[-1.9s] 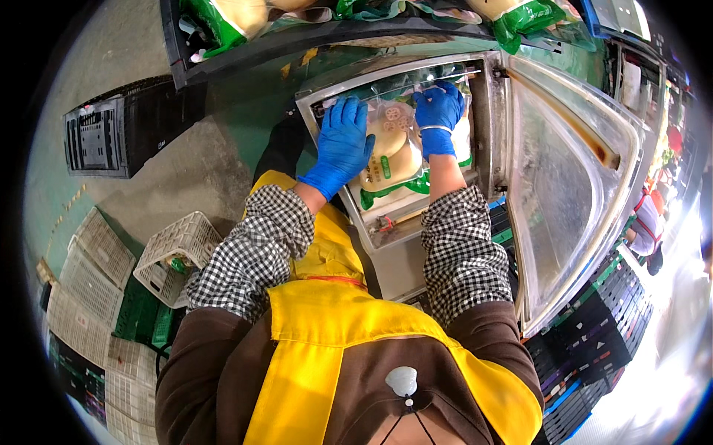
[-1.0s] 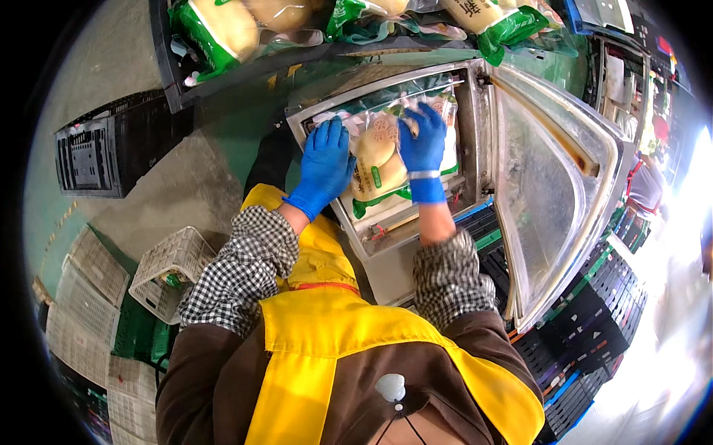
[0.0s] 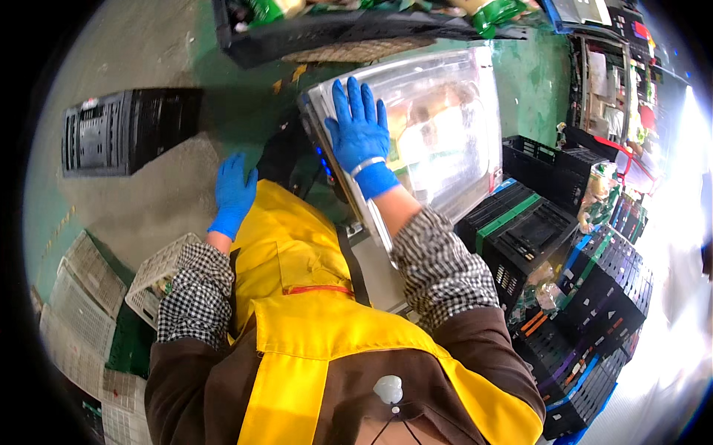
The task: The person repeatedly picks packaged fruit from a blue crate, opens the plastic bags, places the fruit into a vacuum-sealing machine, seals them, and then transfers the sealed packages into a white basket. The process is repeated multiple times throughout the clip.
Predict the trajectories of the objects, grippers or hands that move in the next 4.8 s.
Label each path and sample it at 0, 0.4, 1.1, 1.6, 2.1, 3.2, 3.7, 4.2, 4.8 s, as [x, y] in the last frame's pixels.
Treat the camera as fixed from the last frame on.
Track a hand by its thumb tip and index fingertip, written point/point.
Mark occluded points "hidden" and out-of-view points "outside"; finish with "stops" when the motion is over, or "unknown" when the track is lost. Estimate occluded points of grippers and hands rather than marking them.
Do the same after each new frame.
clear vacuum sealer lid: [421, 136] [418, 140] [413, 132] [424, 135] [428, 138] [424, 140] [426, 142] [430, 142] [431, 154]
left hand: [255, 172]/[244, 155] [265, 228]/[255, 220] [298, 131]/[291, 119] [341, 79]/[324, 76] [345, 78]/[318, 89] [355, 72]/[336, 61] [359, 75]/[336, 70] [360, 76]/[336, 72] outside
right hand: [332, 119]/[343, 84] [322, 117]/[331, 85] [325, 117]/[329, 89] [315, 129]/[318, 106] [311, 129]/[314, 110] [316, 114]/[314, 94] [307, 124]/[311, 105] [306, 124]/[309, 107] [311, 105]/[314, 82]

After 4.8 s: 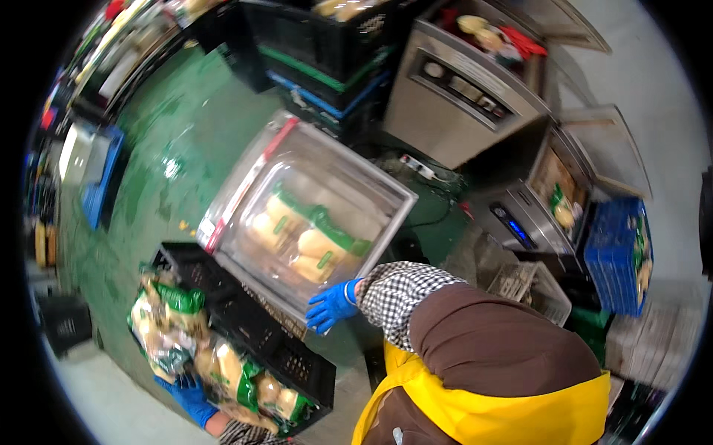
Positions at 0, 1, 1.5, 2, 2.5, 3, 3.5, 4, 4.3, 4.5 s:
clear vacuum sealer lid: [306, 217] [359, 197] stops
green and clear lotus root bag: [158, 334] [459, 250] [553, 222] [541, 181] [562, 188] [550, 215] [556, 204] [554, 200] [545, 192] [540, 181]
green and clear lotus root bag: [564, 208] [564, 208] [564, 208] [557, 210] [628, 221] [657, 264] [649, 255] stops
left hand: [174, 359]/[183, 353] [482, 276]/[471, 262] [583, 217]/[578, 218] [580, 162]/[574, 169] [588, 182]/[585, 189] [568, 202]/[569, 207] [581, 183]/[580, 187] [578, 187]/[579, 181] [573, 170]/[571, 173] [576, 170]/[573, 172]
right hand: [332, 320]/[317, 330] [529, 241]/[530, 231] [562, 256]/[566, 244] [546, 208]/[552, 190] [610, 226]/[623, 208] [633, 256]/[647, 250] [579, 215]/[578, 213] [577, 217]/[576, 217] [571, 215]/[568, 215] [558, 207]/[555, 207]

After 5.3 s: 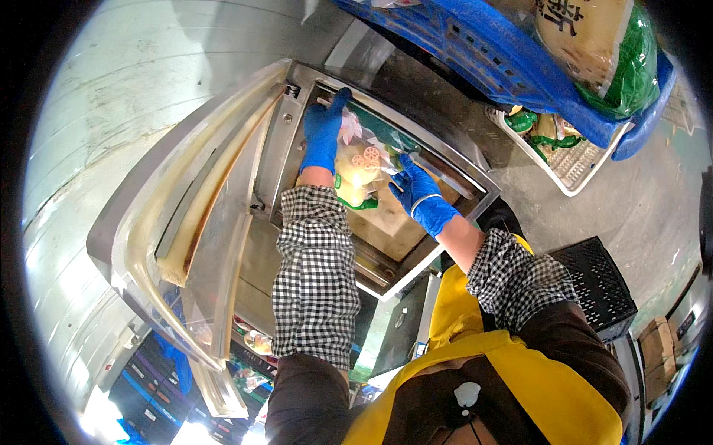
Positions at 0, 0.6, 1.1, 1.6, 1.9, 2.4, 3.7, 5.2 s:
clear vacuum sealer lid with yellow sticker: [189, 222] [189, 222] [189, 222] [189, 222] [338, 211] [354, 181] [357, 179] [367, 199]
green and clear lotus root bag: [362, 162] [366, 159] [362, 155] [352, 168] [353, 174] stops
left hand: [344, 94]/[336, 110] [337, 101]/[335, 115] [361, 106]/[346, 90] [177, 338]/[156, 320] [365, 298]/[327, 278] [450, 245]/[405, 228] [437, 249]/[395, 233] [437, 246]/[396, 228]
right hand: [404, 155]/[401, 157] [409, 173]/[405, 170] [405, 190]/[403, 147] [403, 185]/[394, 143] [450, 243]/[432, 188] [458, 207]/[429, 182] [555, 227]/[545, 165] unknown

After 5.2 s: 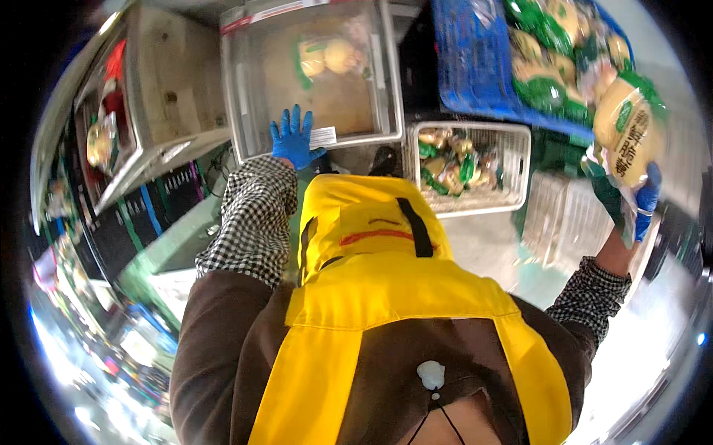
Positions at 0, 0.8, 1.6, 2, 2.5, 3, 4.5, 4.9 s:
clear vacuum sealer lid with yellow sticker: [312, 78] hidden [293, 82] stops
green and clear lotus root bag: [626, 139] [443, 272] [410, 225] [379, 200] [294, 172] [229, 210] [234, 239] [233, 239]
right hand: [649, 161]/[630, 142] [478, 298]/[462, 257] [453, 221]/[437, 171] [413, 191]/[393, 131] [323, 132]/[285, 157] [262, 221]/[276, 215] [263, 243]/[272, 245] [268, 259]/[277, 252]

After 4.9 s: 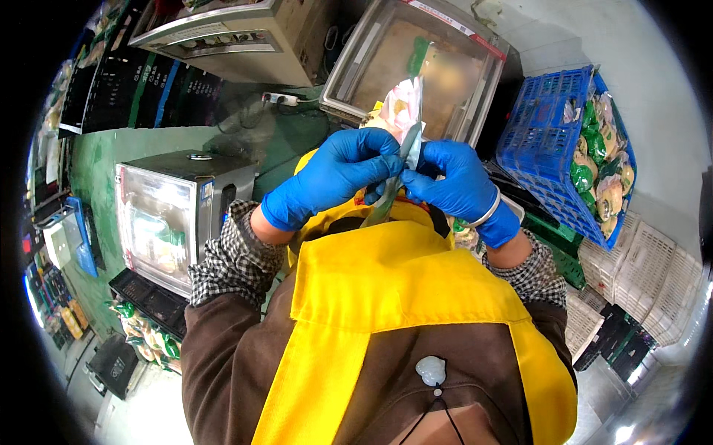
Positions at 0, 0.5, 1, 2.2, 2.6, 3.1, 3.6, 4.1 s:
green and clear lotus root bag: [396, 133] [379, 147] [389, 155] [388, 161] [409, 154] [409, 158] [406, 161] [399, 162]
left hand: [393, 160]/[396, 163] [374, 175]/[379, 179] [381, 193]/[385, 194] [389, 170]/[390, 167] [411, 153]/[416, 148] [411, 150]/[411, 154] [407, 158]/[407, 162] [401, 160]/[400, 161]
right hand: [405, 176]/[410, 177] [395, 194]/[399, 195] [406, 159]/[396, 158] [402, 181]/[405, 181] [423, 167]/[420, 165] [422, 186]/[420, 178] [406, 192]/[404, 178] [406, 188]/[404, 185]

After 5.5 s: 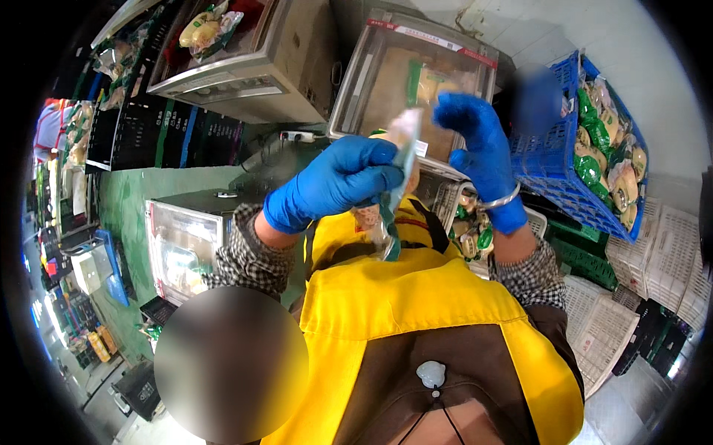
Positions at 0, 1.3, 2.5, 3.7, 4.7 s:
green and clear lotus root bag: [392, 178] [442, 165] [441, 169] [443, 160] [449, 162]
left hand: [388, 177]/[405, 175] [365, 99]/[377, 101] [380, 107]/[377, 106] [354, 83]/[387, 96] [243, 43]/[218, 44]
right hand: [438, 149]/[451, 100] [467, 198]/[465, 163] [466, 210]/[467, 168] [466, 190]/[467, 163] [481, 185]/[466, 175]

